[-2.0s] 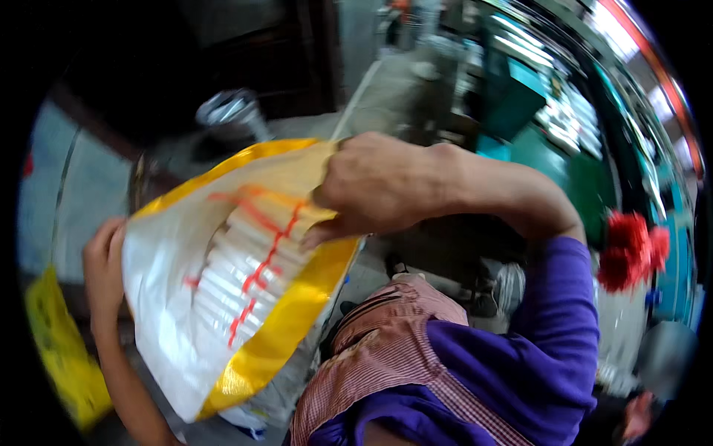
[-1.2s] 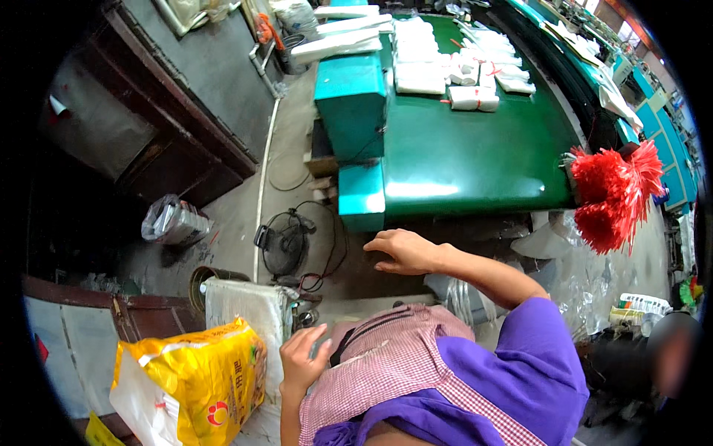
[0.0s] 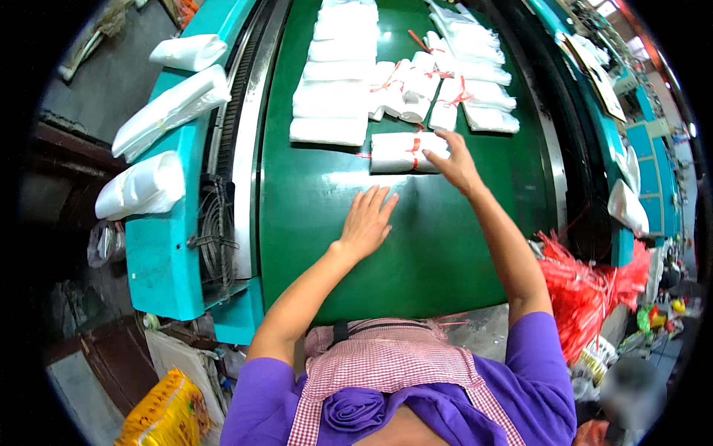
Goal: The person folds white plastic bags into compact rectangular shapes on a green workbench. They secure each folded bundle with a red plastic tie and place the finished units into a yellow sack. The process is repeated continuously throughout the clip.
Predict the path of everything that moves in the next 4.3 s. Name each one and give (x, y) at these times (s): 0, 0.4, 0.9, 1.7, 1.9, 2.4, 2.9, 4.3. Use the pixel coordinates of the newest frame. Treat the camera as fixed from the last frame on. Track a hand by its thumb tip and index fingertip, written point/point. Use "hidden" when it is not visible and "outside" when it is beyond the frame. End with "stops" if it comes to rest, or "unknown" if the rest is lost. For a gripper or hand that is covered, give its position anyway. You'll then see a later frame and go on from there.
bunch of tied white bag bundles: (409, 153) (409, 152) (387, 190) (296, 221) (278, 217) (271, 215) stops
tied white bag bundle: (382, 89) (382, 89) (388, 112) (346, 218) (314, 226) (311, 217) (299, 216) (294, 214)
tied white bag bundle: (400, 89) (400, 89) (409, 107) (383, 213) (383, 213) (383, 213) (376, 215) (310, 210)
tied white bag bundle: (419, 86) (419, 86) (419, 86) (419, 86) (419, 86) (419, 86) (419, 86) (391, 182)
tied white bag bundle: (444, 105) (444, 105) (444, 105) (444, 105) (444, 105) (444, 105) (444, 105) (405, 172)
left hand: (387, 226)/(395, 195) (399, 184)/(409, 143) (367, 224)/(371, 192) (308, 239)/(277, 216) (306, 236)/(283, 213) (288, 243)/(284, 224) (302, 248)/(297, 226) (318, 240)/(308, 217)
right hand: (424, 153)/(437, 133) (404, 106)/(414, 91) (385, 119)/(388, 97) (352, 254)/(346, 219) (320, 247)/(318, 211) (325, 258)/(325, 214) (383, 246)/(391, 211) (410, 201)/(413, 163)

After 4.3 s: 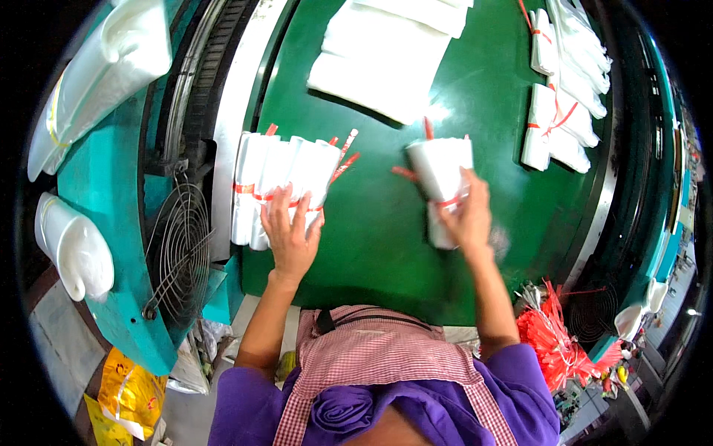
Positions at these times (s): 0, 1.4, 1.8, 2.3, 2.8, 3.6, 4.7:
tied white bag bundle: (432, 190) (324, 209) (334, 201) (333, 208) stops
tied white bag bundle: (455, 184) (350, 215) (358, 203) (351, 211) stops
tied white bag bundle: (539, 126) (524, 63) (412, 208) (372, 216) (370, 219) (380, 225) hidden
tied white bag bundle: (543, 42) (531, 41) (442, 192) (393, 210) (390, 214) (399, 245) (399, 245)
stack of white plastic bags: (370, 86) (370, 86) (370, 86) (370, 86) (444, 80) (483, 234) (431, 288)
stack of white plastic bags: (384, 47) (384, 47) (384, 47) (384, 47) (430, 31) (482, 267) (482, 267)
loose stack of white plastic bags: (412, 13) (412, 13) (412, 13) (412, 13) (420, 7) (494, 201) (494, 201)
left hand: (318, 223)/(311, 196) (333, 257)/(338, 237) (341, 244)/(346, 226) (384, 265)/(390, 257) (379, 263)/(382, 254) (377, 248)/(390, 240) (362, 312)/(377, 309)
right hand: (442, 206)/(466, 167) (534, 57)/(536, 66) (426, 236)/(436, 221) (415, 164)/(430, 143) (474, 126)/(462, 108) (496, 248)/(498, 242) (434, 315)/(432, 309)

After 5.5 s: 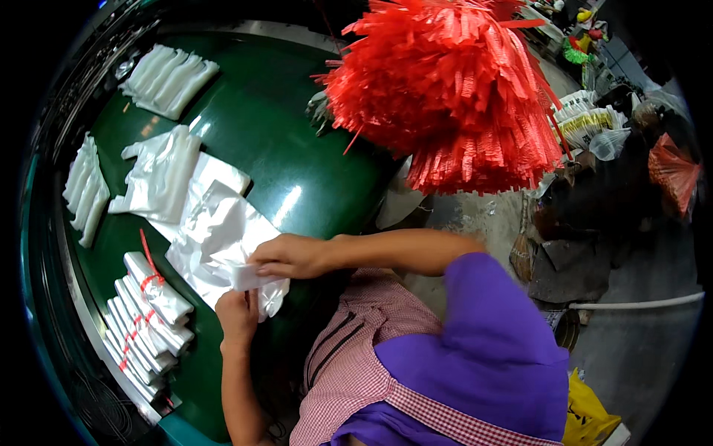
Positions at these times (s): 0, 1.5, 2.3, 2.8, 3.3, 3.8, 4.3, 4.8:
stack of white plastic bags: (228, 245) (256, 304) (255, 292) (261, 317) (235, 321) (262, 297) (237, 334) (184, 319)
red plastic tie: hidden hidden hidden (322, 141) (228, 309) (250, 311) (255, 335) (196, 298)
left hand: (246, 292)/(246, 282) (266, 330)/(267, 310) (234, 304)/(229, 298) (262, 330)/(256, 314) (230, 330)/(227, 311) (228, 306)/(234, 309) (268, 323)/(259, 324) (185, 316)/(173, 308)
right hand: (266, 277)/(262, 273) (298, 282)/(278, 295) (262, 266)/(263, 255) (322, 145)/(311, 150) (290, 348)/(289, 341) (263, 334)/(257, 323) (264, 305)/(255, 309) (244, 280)/(208, 262)

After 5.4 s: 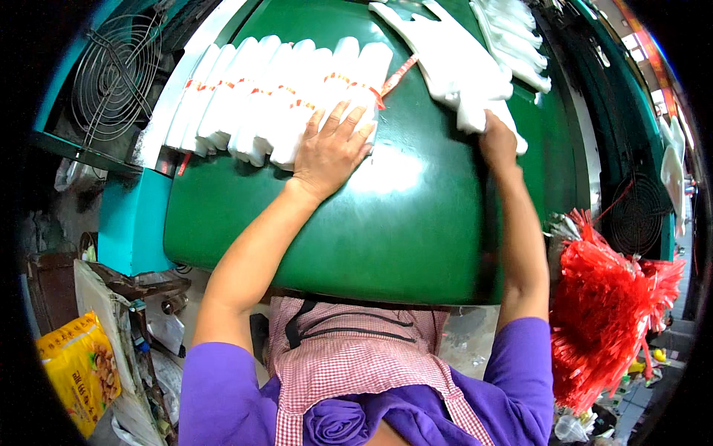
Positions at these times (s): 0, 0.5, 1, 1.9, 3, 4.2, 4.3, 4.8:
stack of white plastic bags: (490, 117) (517, 258) (418, 201) (420, 196) (399, 248) (422, 252) (415, 251) (391, 199)
red plastic tie: hidden hidden hidden hidden hidden (575, 244) (572, 237) (384, 204)
left hand: (365, 149)/(371, 126) (408, 284)/(426, 217) (317, 252)/(321, 212) (382, 258)/(402, 251) (360, 250)/(373, 245) (394, 248)/(406, 226) (385, 249)/(396, 227) (372, 200)/(388, 176)
right hand: (486, 124)/(483, 111) (538, 264)/(519, 229) (433, 308)/(432, 269) (417, 229)/(425, 201) (420, 269)/(405, 257) (565, 225)/(555, 216) (551, 212)/(539, 204) (406, 300)/(402, 286)

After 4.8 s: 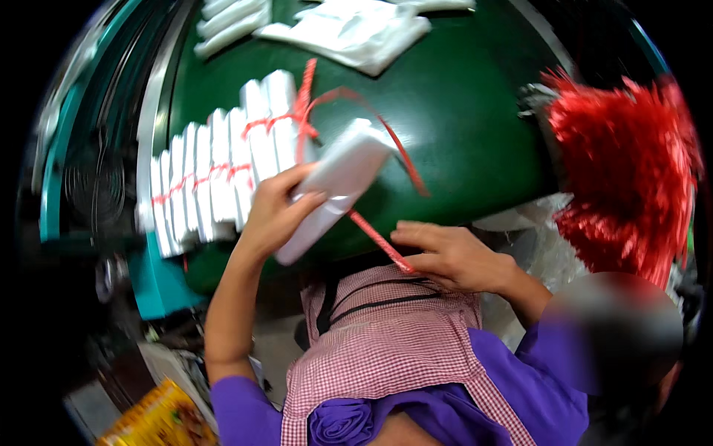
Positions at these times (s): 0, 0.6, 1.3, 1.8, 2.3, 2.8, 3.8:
bunch of tied white bag bundles: (170, 196) (170, 196) (170, 196) (170, 196) (170, 196) (170, 196) (237, 231)
tied white bag bundle: (192, 183) (192, 183) (192, 183) (192, 183) (192, 183) (192, 183) (268, 215)
tied white bag bundle: (206, 181) (206, 181) (206, 181) (206, 181) (206, 181) (229, 187) (284, 202)
tied white bag bundle: (222, 169) (222, 169) (222, 169) (222, 169) (227, 170) (251, 179) (308, 201)
tied white bag bundle: (242, 169) (242, 169) (242, 169) (242, 169) (256, 167) (259, 170) (336, 194)
tied white bag bundle: (260, 130) (260, 130) (260, 130) (260, 130) (260, 130) (260, 130) (336, 172)
stack of white plastic bags: (285, 120) (285, 120) (285, 120) (285, 120) (277, 128) (277, 154) (351, 159)
stack of white plastic bags: (334, 190) (381, 200) (370, 202) (386, 182) (305, 107) (309, 131) (377, 148)
red plastic tie: (340, 201) (357, 173) (365, 192) (383, 181) (338, 150) (299, 140) (377, 160)
left hand: (327, 202)/(331, 176) (365, 189)/(368, 190) (335, 160)/(334, 156) (382, 212)/(367, 167) (247, 161)/(206, 152) (232, 164)/(204, 156) (254, 234)/(216, 210)
right hand: (413, 275)/(400, 264) (381, 231)/(376, 219) (385, 232)/(393, 228) (409, 187)/(406, 168) (278, 138)/(288, 74) (283, 163)/(294, 104) (362, 189)/(385, 121)

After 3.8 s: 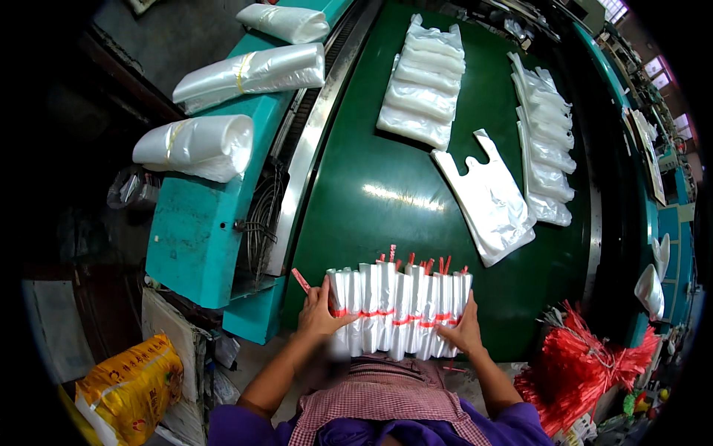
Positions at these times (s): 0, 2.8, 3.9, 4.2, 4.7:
yellow woven sack: (131, 388) (131, 388) (165, 386) (163, 391) (166, 401)
bunch of tied white bag bundles: (346, 311) outside outside stops
left hand: (357, 318)/(324, 275) outside outside outside (241, 438)/(225, 424)
right hand: (435, 325)/(468, 290) outside outside outside (270, 434)/(252, 443)

